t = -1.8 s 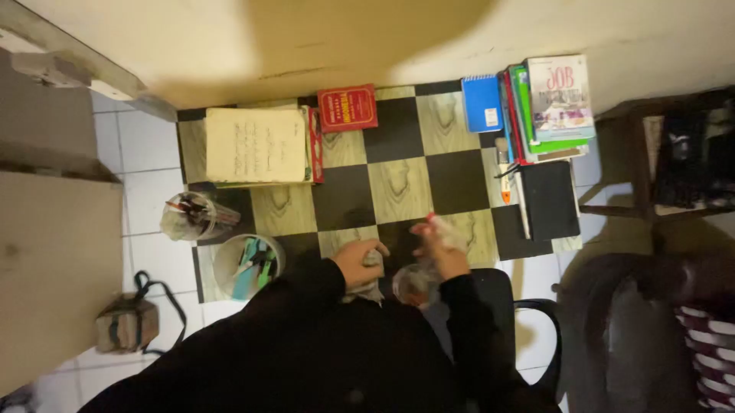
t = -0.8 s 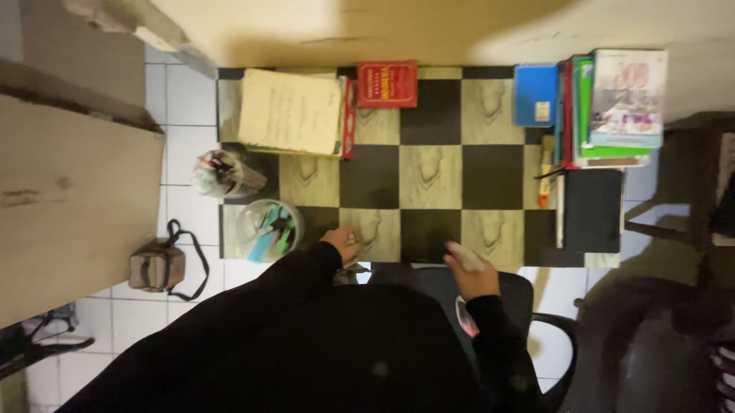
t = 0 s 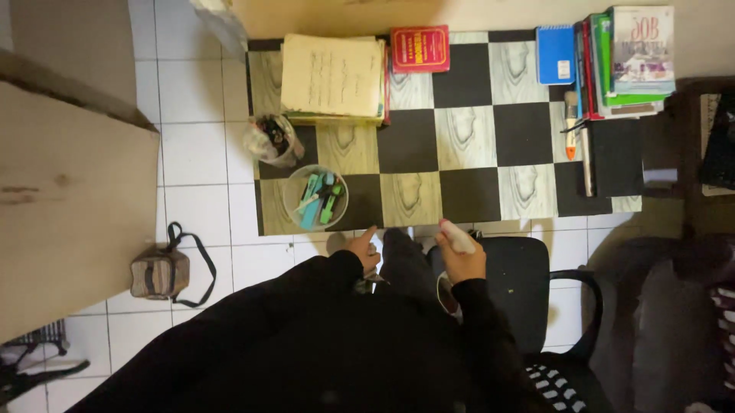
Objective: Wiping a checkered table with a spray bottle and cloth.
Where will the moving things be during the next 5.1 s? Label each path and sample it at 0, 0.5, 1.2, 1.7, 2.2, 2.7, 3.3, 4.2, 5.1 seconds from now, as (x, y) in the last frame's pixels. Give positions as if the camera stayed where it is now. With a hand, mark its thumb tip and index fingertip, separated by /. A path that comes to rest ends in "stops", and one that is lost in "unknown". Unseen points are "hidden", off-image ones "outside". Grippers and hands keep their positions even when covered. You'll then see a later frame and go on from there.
clear spray bottle with pink nozzle: (454, 262) (474, 221) (496, 108) (428, 76) (443, 62) stops
grey checked cloth: (369, 276) (381, 252) (401, 221) (396, 224) (427, 211) (505, 156) (515, 139) (443, 150) (495, 175)
left hand: (378, 255)/(375, 227) (391, 234)/(383, 206) (403, 210)/(399, 201) (400, 216)/(393, 207) (427, 202)/(425, 187) (429, 225)/(412, 195) (421, 231)/(417, 197) (423, 224)/(422, 197) (431, 224)/(426, 188)
right hand: (439, 233)/(445, 222) (462, 189)/(468, 179) (480, 99)/(493, 89) (417, 78)/(427, 49) (451, 160)/(452, 136) (509, 159)/(528, 143) (511, 146)/(526, 126) (452, 158)/(453, 138) (502, 189)/(518, 168)

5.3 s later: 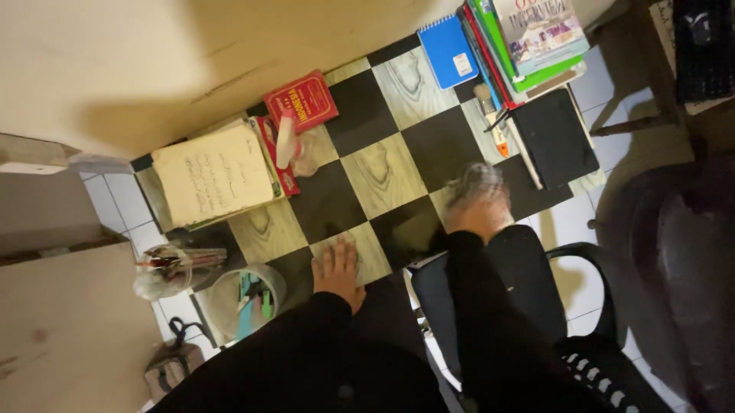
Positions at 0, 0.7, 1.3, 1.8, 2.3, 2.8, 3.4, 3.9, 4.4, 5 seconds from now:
grey checked cloth: (478, 190) (406, 154) (387, 165) (345, 220) (328, 233) (290, 234) (297, 230) (325, 256) (375, 223) (361, 161)
round plastic tub of highlighters: (248, 301) (248, 301) (248, 301) (248, 301) (248, 301) (244, 289) (227, 300) (233, 290) stops
left hand: (362, 290)/(349, 246) (358, 266)/(335, 231) (357, 276)/(333, 244) (359, 285)/(345, 263) (306, 315)/(300, 308) (250, 306)/(231, 296) (227, 315)/(218, 315) (289, 318)/(292, 318) (345, 272)/(336, 242) (365, 236)/(344, 204)
right hand: (454, 203)/(473, 191) (409, 157)/(411, 142) (381, 181)/(383, 155) (352, 218)/(340, 199) (342, 236)/(333, 212) (304, 246)/(288, 217) (307, 242)/(298, 215) (343, 248)/(329, 232) (406, 223)/(404, 204) (389, 154)/(369, 139)

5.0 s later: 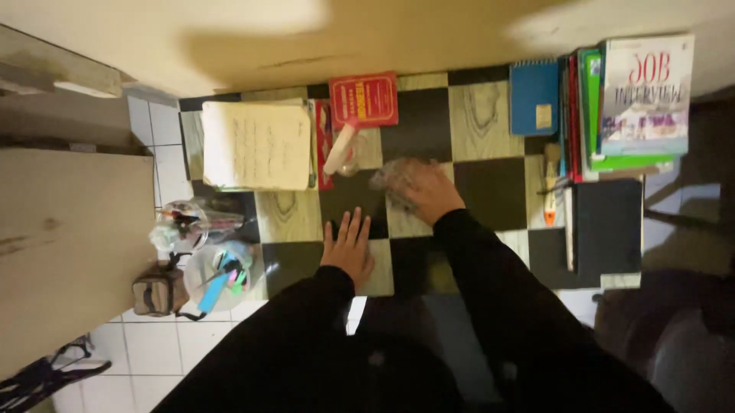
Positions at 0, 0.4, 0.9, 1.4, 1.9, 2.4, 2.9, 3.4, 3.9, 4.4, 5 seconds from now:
grey checked cloth: (399, 181) (476, 120) (517, 192) (508, 239) (346, 234) (304, 203) (389, 198) (403, 160) (424, 191) (388, 220) (380, 259)
left hand: (373, 257)/(365, 218) (374, 256)/(371, 214) (382, 262)/(373, 217) (372, 260)/(374, 219) (324, 282)/(310, 243) (315, 286)/(305, 250) (334, 269)/(332, 232) (342, 253)/(325, 211) (343, 253)/(331, 211) (337, 251)/(329, 216) (356, 259)/(355, 233)
right hand: (429, 186)/(415, 163) (461, 149)/(459, 125) (507, 210)/(515, 190) (492, 260)/(511, 234) (366, 248)/(356, 229) (320, 220)/(310, 190) (399, 228)/(409, 201) (401, 183)/(411, 160) (396, 219)/(389, 198) (418, 215)/(411, 191) (389, 265)/(402, 230)

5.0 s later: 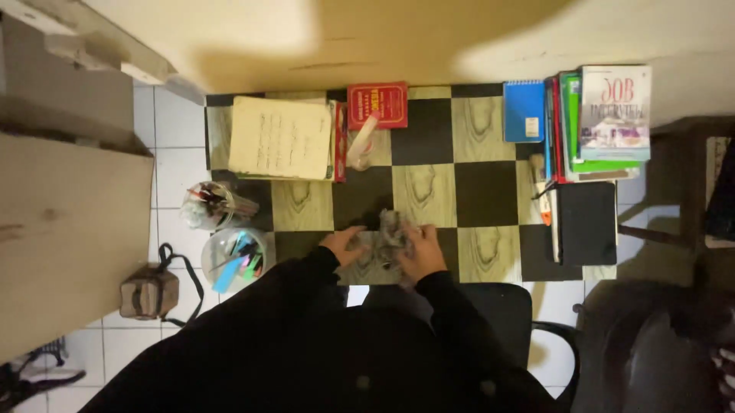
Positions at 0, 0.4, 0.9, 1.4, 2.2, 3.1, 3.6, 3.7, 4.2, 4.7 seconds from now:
grey checked cloth: (388, 244) (406, 250) (383, 240) (415, 240) (410, 239) (417, 227) (425, 230) (426, 228) (490, 219) (568, 239)
left hand: (364, 247)/(361, 224) (364, 228)/(373, 215) (379, 214)/(384, 206) (414, 227)/(421, 234) (376, 238)/(369, 232) (363, 236)/(355, 223) (422, 215)/(403, 205) (419, 204)/(414, 191) (381, 197)/(379, 196) (520, 307)/(554, 217)
right hand: (399, 247)/(411, 214) (433, 259)/(447, 221) (426, 252)/(434, 236) (429, 242)/(442, 197) (455, 225)/(470, 214) (395, 257)/(401, 242) (431, 239)/(431, 245) (446, 245)/(451, 235) (565, 267)/(560, 222) (551, 271)/(570, 254)

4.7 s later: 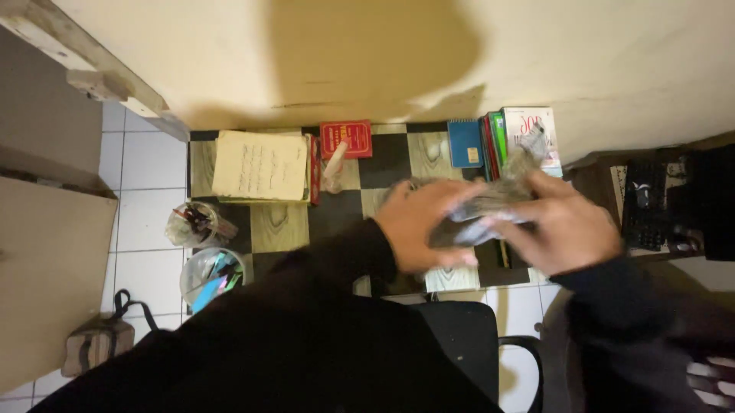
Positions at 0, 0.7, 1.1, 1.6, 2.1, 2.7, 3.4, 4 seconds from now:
grey checked cloth: (494, 201) (481, 183) (418, 198) (398, 245) (464, 208) (437, 202) (416, 248) (432, 221)
left hand: (469, 262)/(480, 185) (385, 146)/(397, 124) (354, 251)/(365, 245) (337, 293)/(353, 273) (362, 166)/(386, 158) (345, 247)/(360, 244) (347, 281)/(349, 281) (381, 229)/(384, 200)
right hand: (487, 228)/(501, 217) (560, 175)/(564, 167) (514, 275)/(504, 260) (477, 312)/(476, 306) (587, 186)/(586, 185) (534, 283)/(539, 276) (495, 302)/(500, 300) (492, 212)/(502, 203)

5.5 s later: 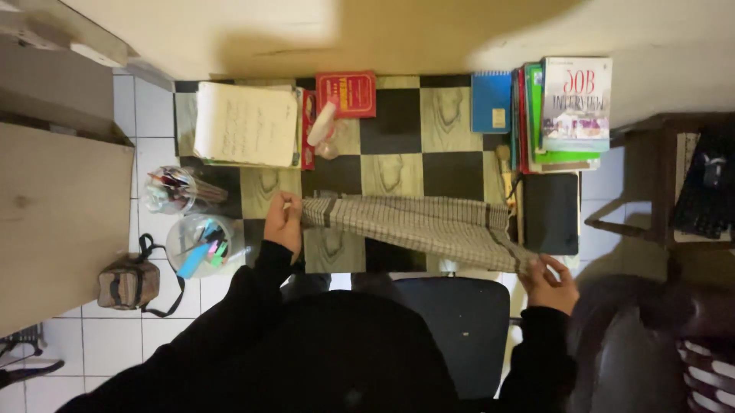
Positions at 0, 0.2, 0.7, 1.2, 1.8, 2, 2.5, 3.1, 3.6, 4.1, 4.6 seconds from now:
grey checked cloth: (416, 227) (413, 216) (406, 185) (410, 214) (355, 204) (354, 207) (374, 204) (415, 180) (407, 187) (426, 203) (336, 233)
left hand: (296, 200)/(296, 202) (289, 186)/(279, 167) (282, 215)/(285, 206) (335, 259)/(337, 229) (331, 250)/(334, 229) (308, 231)/(307, 216) (348, 238)/(332, 241) (360, 192)/(352, 177) (366, 227)/(365, 195) (394, 248)/(395, 218) (298, 268)/(278, 231)
right hand: (536, 259)/(545, 255) (555, 240)/(564, 234) (534, 231)/(544, 224) (492, 239)/(515, 241) (343, 236)/(343, 210) (304, 261)/(302, 236) (396, 226)/(416, 214) (457, 197)/(463, 190) (403, 201)/(422, 176) (412, 211)/(427, 187) (334, 235)/(338, 212)

